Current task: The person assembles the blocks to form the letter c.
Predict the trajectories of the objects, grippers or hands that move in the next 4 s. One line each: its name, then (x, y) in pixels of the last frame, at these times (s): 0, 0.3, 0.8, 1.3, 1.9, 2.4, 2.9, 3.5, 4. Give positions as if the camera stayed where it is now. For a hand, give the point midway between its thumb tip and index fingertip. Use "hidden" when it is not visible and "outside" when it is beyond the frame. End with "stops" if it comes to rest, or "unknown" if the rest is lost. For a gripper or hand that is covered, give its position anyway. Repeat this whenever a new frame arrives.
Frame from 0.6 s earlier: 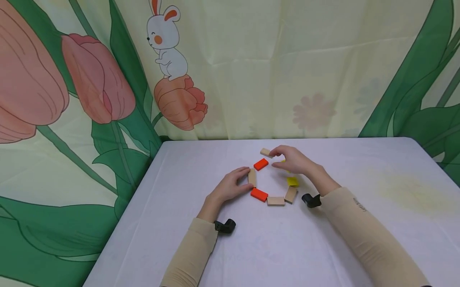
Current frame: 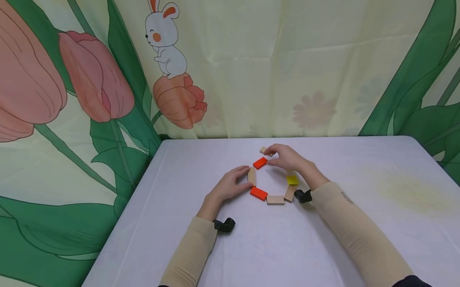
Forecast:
right hand: (269, 159) (267, 159) (263, 161) (262, 161) (262, 163) (262, 162) (259, 161) stops

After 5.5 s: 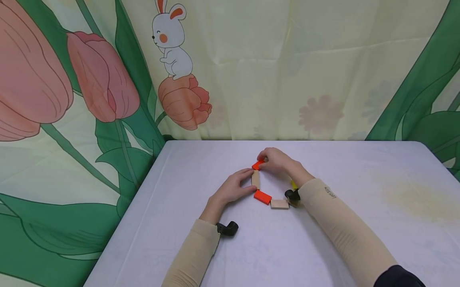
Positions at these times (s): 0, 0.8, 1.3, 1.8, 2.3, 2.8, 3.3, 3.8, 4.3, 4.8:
right hand: (261, 164) (262, 161) (268, 153) (272, 152) (274, 154) (274, 155) (275, 155) (275, 154) (276, 157) (276, 160)

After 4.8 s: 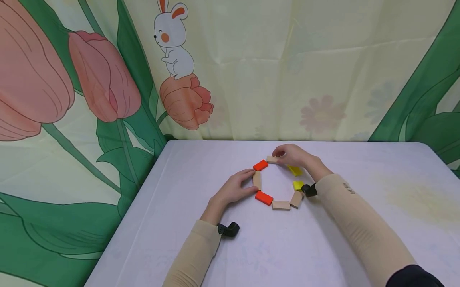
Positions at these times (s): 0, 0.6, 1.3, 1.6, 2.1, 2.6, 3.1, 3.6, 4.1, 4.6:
right hand: (278, 160) (278, 161) (278, 161) (277, 161) (278, 158) (282, 156) (290, 157) (297, 163) (298, 168) (298, 170)

